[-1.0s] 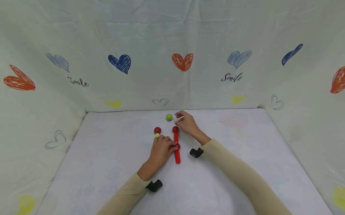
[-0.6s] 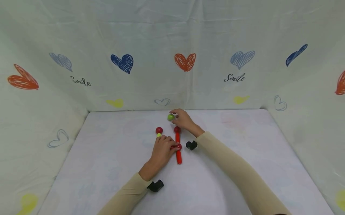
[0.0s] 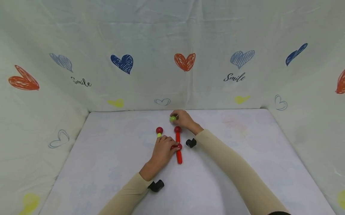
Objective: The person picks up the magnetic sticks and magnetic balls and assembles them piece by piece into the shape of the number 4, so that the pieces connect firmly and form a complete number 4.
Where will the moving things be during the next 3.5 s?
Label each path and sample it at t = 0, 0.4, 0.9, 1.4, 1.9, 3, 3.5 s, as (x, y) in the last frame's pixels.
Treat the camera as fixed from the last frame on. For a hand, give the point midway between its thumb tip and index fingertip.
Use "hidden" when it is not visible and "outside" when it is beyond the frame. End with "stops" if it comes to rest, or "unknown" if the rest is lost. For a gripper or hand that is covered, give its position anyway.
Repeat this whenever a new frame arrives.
green magnetic ball: (173, 119) (178, 118) (184, 129) (188, 148) (187, 164) (181, 168) (181, 168)
right hand: (170, 120) (175, 119) (182, 129) (186, 149) (184, 166) (180, 168) (185, 163)

